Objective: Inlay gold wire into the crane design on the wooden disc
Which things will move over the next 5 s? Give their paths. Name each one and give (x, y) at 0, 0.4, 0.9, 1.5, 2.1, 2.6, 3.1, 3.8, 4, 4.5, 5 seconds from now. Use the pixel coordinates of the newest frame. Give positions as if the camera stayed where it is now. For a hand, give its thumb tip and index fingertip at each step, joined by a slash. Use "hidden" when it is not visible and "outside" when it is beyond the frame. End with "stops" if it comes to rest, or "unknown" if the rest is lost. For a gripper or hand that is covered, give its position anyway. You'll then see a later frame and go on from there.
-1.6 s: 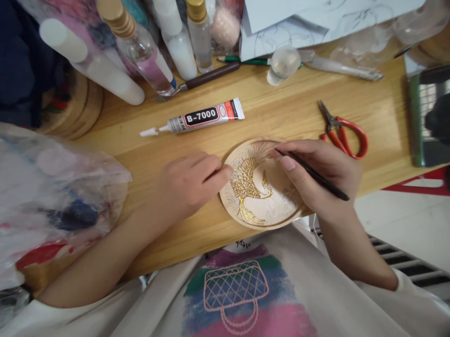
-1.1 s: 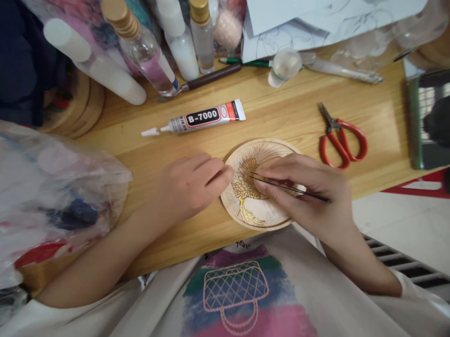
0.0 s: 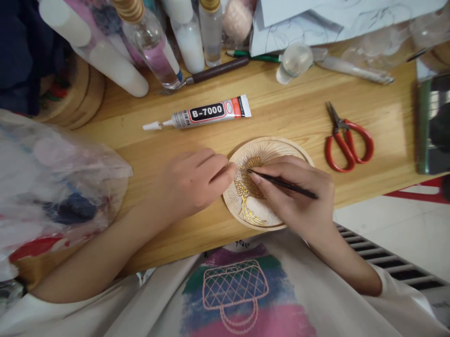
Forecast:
round wooden disc with crane design: (267, 183) (267, 183) (267, 183) (267, 183) (267, 183) (267, 183) (267, 183) (267, 183) (267, 183) (273, 193) (264, 181)
black tweezers: (283, 183) (284, 182) (288, 182) (288, 182) (288, 180) (283, 180) (282, 183) (281, 182) (290, 181) (324, 168) (316, 194)
left hand: (229, 168)/(227, 171) (230, 168)/(225, 171) (231, 168)/(224, 171) (232, 167)/(227, 170) (233, 165)/(226, 169) (232, 168)/(227, 170) (229, 177)/(232, 173) (234, 189)/(238, 176) (234, 191)/(239, 176) (225, 181)/(235, 172) (236, 155)/(237, 157)
right hand: (255, 178)/(250, 179) (255, 177)/(251, 177) (258, 178)/(255, 178) (258, 178)/(255, 178) (258, 176)/(255, 177) (254, 176)/(252, 178) (255, 175)/(253, 179) (257, 177)/(253, 181) (263, 174)/(260, 175) (295, 158)/(295, 154) (288, 182)/(290, 177)

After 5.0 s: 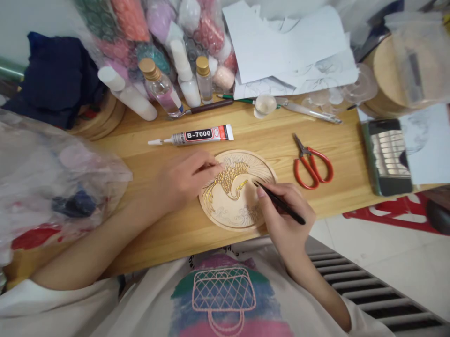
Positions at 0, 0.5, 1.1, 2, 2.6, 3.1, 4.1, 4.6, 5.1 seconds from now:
black tweezers: (280, 203) (298, 175) (274, 143) (275, 143) (275, 144) (275, 143) (275, 143) (274, 144) (268, 155)
left hand: (217, 168)/(219, 170) (213, 160)/(228, 165) (216, 162)/(226, 165) (218, 163)/(226, 166) (217, 163)/(227, 165) (214, 164)/(227, 165) (213, 164)/(227, 164) (214, 164)/(228, 165) (212, 164)/(226, 169)
right hand: (260, 193)/(260, 189) (268, 166)/(270, 162) (245, 144)/(249, 146) (246, 146)/(250, 146) (246, 146)/(250, 147) (244, 145)/(250, 146) (245, 145)/(250, 146) (245, 147)/(250, 148) (243, 159)/(244, 161)

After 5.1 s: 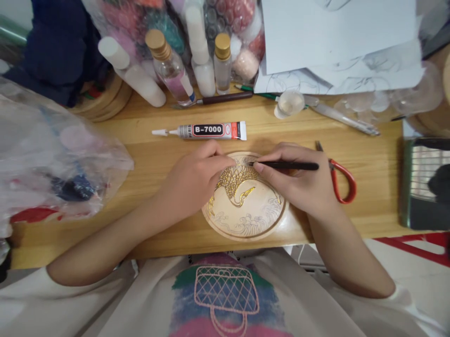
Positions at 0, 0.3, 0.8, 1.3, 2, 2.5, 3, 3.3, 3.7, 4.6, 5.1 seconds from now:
black tweezers: (284, 165) (279, 168) (277, 169) (274, 174) (271, 178) stops
left hand: (218, 164)/(232, 171) (215, 166)/(230, 172) (217, 166)/(230, 173) (216, 167)/(230, 172) (221, 177)/(233, 175) (223, 188)/(234, 181) (233, 195)/(243, 187) (238, 195)/(247, 179) (243, 194)/(248, 172) (243, 196)/(237, 158) (240, 199)/(240, 167)
right hand: (254, 164)/(255, 167) (252, 167)/(252, 170) (249, 168)/(248, 171) (250, 170)/(248, 175) stops

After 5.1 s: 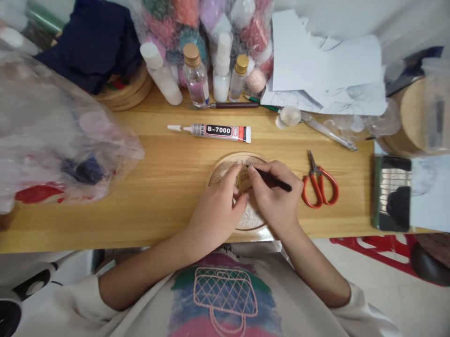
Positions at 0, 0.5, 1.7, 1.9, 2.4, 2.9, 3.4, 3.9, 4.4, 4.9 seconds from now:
round wooden disc with crane design: (243, 191) (244, 192) (232, 191) stops
black tweezers: (271, 178) (284, 182) (288, 179) stops
red-handled scissors: (319, 181) (319, 181) (317, 178) (316, 180) (315, 183) (315, 183) (318, 184) (370, 187) (376, 189) hidden
left hand: (241, 194)/(243, 166) (224, 177)/(232, 163) (226, 176)/(238, 171) (227, 177)/(238, 173) (230, 179)/(240, 174) (231, 181)/(240, 176) (231, 182)/(240, 176) (231, 183)/(240, 176) stops
right hand: (253, 169)/(249, 174) (261, 173)/(260, 174) (310, 175)/(307, 164) (312, 180)/(317, 171) (308, 187)/(317, 182) (310, 190)/(319, 189) (310, 194)/(321, 192) (357, 190)/(364, 196) (381, 195)/(378, 208) unknown

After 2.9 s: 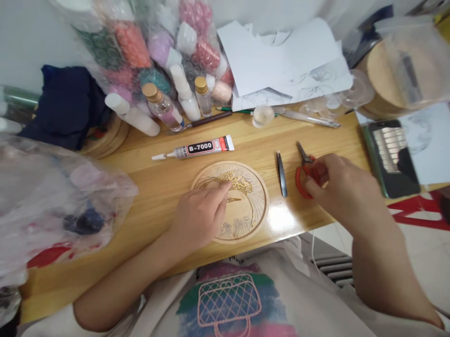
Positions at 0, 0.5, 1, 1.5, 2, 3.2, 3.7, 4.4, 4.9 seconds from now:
red-handled scissors: (309, 170) (311, 171) (353, 167) (357, 167) hidden hidden (288, 175) (276, 173) (273, 173)
right hand: (307, 178)/(315, 175) (307, 182)/(318, 178) (342, 174)/(354, 175) (363, 175)/(371, 184) unknown

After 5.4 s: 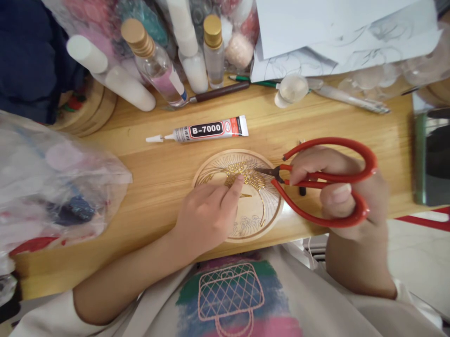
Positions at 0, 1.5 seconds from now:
right hand: (330, 192)/(290, 188) (294, 181)/(292, 193)

